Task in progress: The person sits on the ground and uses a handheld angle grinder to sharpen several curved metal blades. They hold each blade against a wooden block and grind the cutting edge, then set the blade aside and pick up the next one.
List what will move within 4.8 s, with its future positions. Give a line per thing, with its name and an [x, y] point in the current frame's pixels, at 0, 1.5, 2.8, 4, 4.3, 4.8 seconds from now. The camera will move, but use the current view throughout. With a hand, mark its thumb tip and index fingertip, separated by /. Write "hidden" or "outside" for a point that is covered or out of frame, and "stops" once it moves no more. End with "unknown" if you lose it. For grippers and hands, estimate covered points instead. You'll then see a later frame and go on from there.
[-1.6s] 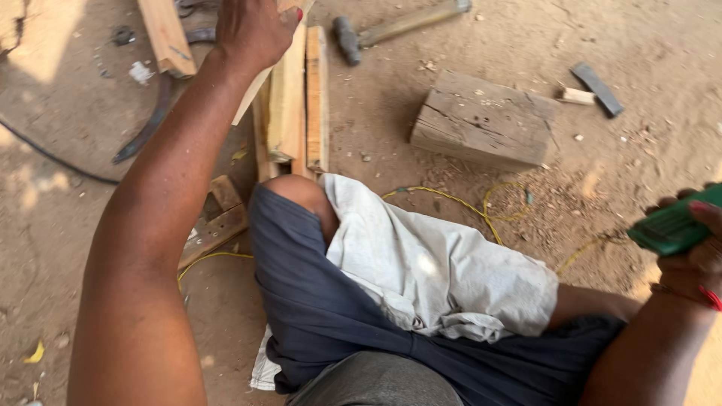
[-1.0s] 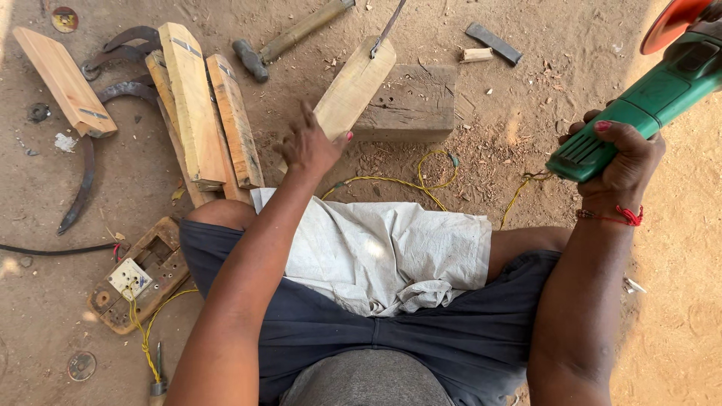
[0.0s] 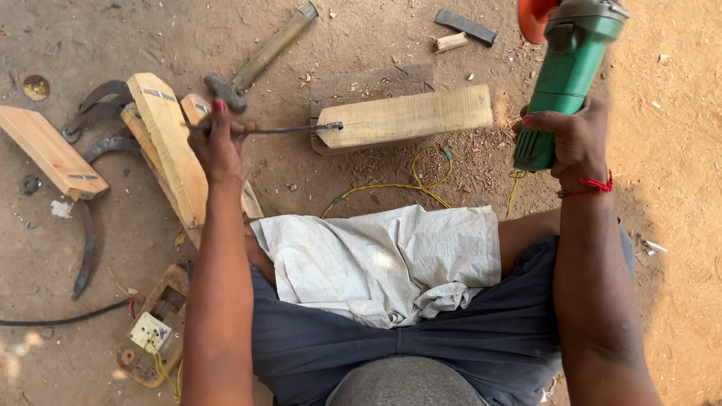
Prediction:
green angle grinder with orange disc: [567, 70] [448, 93] [403, 101] [404, 113] [444, 105] [519, 134]
pale wooden board with curved metal blade: [381, 121] [369, 108] [360, 115] [356, 119] [363, 110] [369, 106]
left hand: [218, 104]/[232, 126] [241, 118]/[246, 141] [249, 116]/[260, 139] [234, 132]/[244, 153] [231, 129]/[240, 153] [230, 130]/[238, 156]
right hand: [532, 118]/[541, 97] [449, 147]/[468, 120] [417, 149]/[430, 122] [420, 163]/[433, 138] [446, 152]/[467, 129] [490, 115]/[516, 94]

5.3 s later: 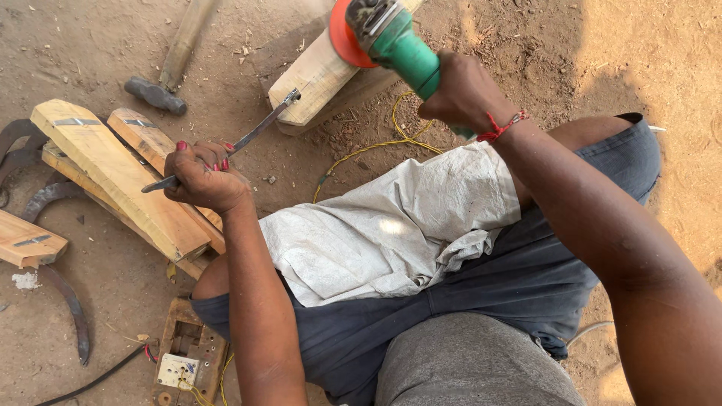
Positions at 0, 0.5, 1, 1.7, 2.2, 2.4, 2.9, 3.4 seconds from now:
green angle grinder with orange disc: [404, 54] [498, 51] [501, 65] [421, 63] [394, 54] [417, 39] [446, 33] [511, 38]
pale wooden board with curved metal blade: [320, 72] [322, 68] [320, 63] [319, 57] [322, 66] [325, 54] [329, 46] [329, 46]
left hand: [183, 145]/[200, 169] [178, 144]/[194, 170] [177, 135]/[203, 161] [209, 107]/[240, 128] [207, 108]/[238, 131] [207, 103]/[239, 126] [205, 107]/[230, 132] [206, 114]/[224, 141]
right hand: [428, 112]/[436, 77] [460, 39]/[481, 18] [482, 71]/[500, 49] [450, 114]/[453, 81] [411, 96]/[411, 53] [421, 79]/[430, 36] [454, 78]/[472, 41] [479, 32]/[500, 21]

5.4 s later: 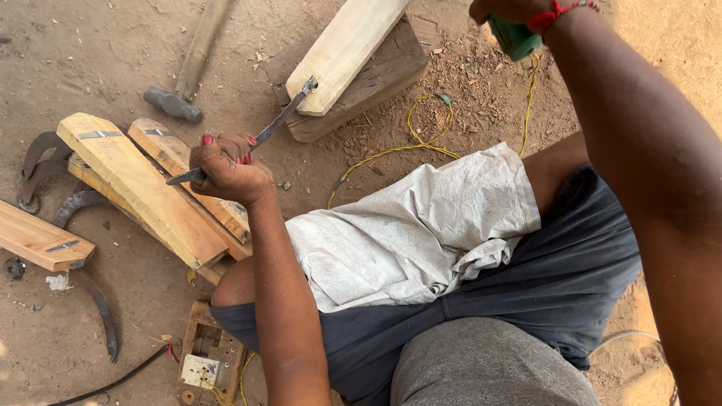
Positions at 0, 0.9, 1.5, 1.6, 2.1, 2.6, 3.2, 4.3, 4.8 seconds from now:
green angle grinder with orange disc: [513, 36] [510, 25] outside outside outside outside outside outside [473, 28]
left hand: [207, 136]/[224, 162] [204, 136]/[221, 161] [420, 178]/[398, 171] [569, 204]/[560, 182] [720, 297]/[664, 247] outside/[662, 237] outside/[721, 334] [248, 198]/[234, 199] [210, 134]/[240, 167]
right hand: [471, 32]/[488, 3] [469, 17]/[490, 0] [490, 55]/[509, 28] [492, 42]/[514, 17] [489, 32]/[515, 7] [486, 30]/[513, 5] [482, 36]/[508, 5] [490, 46]/[507, 17] [488, 81]/[497, 45]

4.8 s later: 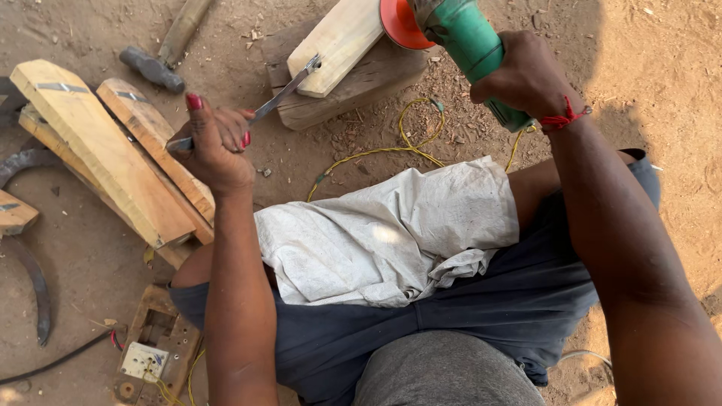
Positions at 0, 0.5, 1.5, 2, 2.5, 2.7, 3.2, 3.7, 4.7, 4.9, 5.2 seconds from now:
green angle grinder with orange disc: [470, 43] [426, 94] [396, 35] [372, 30] [437, 58] [455, 41] [523, 68] [373, 69] outside [435, 9] [372, 40]
pale wooden board with curved metal blade: [336, 43] [322, 61] [335, 55] [336, 60] [324, 60] [326, 56] [323, 59] [303, 86] [319, 68] [313, 70] [313, 74]
left hand: [192, 104]/[220, 145] [212, 102]/[253, 138] [212, 100]/[253, 136] [204, 94]/[245, 132] [185, 120]/[219, 160] [173, 122]/[203, 167] [163, 132]/[194, 176] [157, 136]/[185, 173] [159, 140]/[179, 173] stops
right hand: [479, 97]/[491, 64] [463, 146]/[462, 108] [404, 85]/[417, 56] [401, 84]/[408, 53] [453, 115]/[469, 79] [461, 95]/[483, 62] [492, 49]/[510, 40] [409, 125]/[414, 84] [456, 50]/[479, 10] [434, 66]/[451, 28] [402, 97]/[410, 62]

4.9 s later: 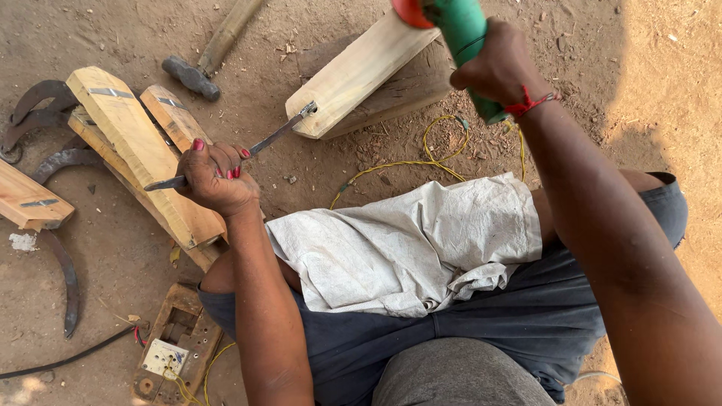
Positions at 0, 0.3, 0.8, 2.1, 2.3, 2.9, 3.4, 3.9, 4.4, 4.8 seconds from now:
green angle grinder with orange disc: [463, 29] [400, 56] [417, 82] [472, 27] [523, 22] [585, 1] [452, 66] [448, 63] [510, 25] [526, 14]
pale wooden board with curved metal blade: [344, 83] [343, 87] [335, 89] [345, 77] [349, 76] [387, 67] [367, 87] [366, 85] [367, 85] [371, 78]
left hand: [197, 142]/[213, 175] [199, 145]/[213, 177] [196, 142]/[210, 171] [203, 138]/[216, 165] [175, 170]/[207, 156] [339, 172]/[338, 170] [340, 156]/[347, 176] [334, 163]/[341, 182] [326, 175]/[332, 195] [330, 165]/[338, 181]
right hand: [458, 84]/[476, 47] [426, 112]/[435, 78] [441, 137]/[449, 101] [478, 84]/[492, 57] [513, 80]/[525, 58] [560, 70]/[572, 39] [472, 131]/[480, 89] [463, 128]/[481, 92] [508, 86]/[536, 48] [512, 73]/[536, 33]

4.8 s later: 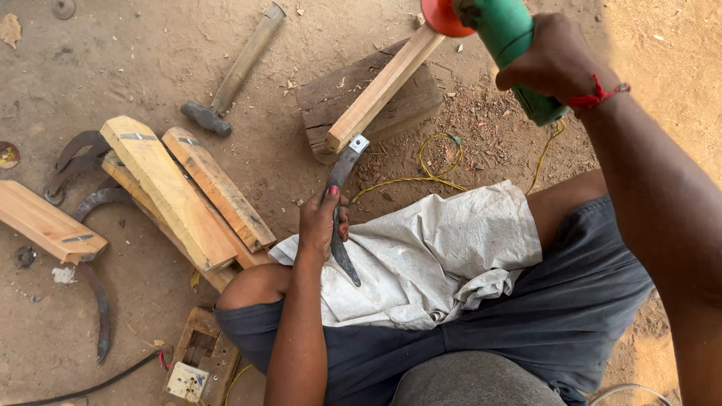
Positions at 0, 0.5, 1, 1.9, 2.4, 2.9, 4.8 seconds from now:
green angle grinder with orange disc: [505, 32] [407, 113] [467, 61] [411, 120] [484, 63] hidden [516, 97]
pale wooden board with curved metal blade: [368, 104] [347, 129] [360, 113] [342, 134] [362, 111] [364, 108] [360, 125]
left hand: [335, 186]/[344, 202] [340, 184]/[346, 197] [336, 192]/[340, 207] [335, 187]/[340, 205] [338, 187]/[343, 205] [334, 191]/[339, 210] [322, 207]/[330, 228]
right hand: [499, 86]/[519, 47] [440, 164]/[441, 129] [479, 117]/[498, 81] [450, 167]/[451, 133] [496, 117]/[513, 78] unknown

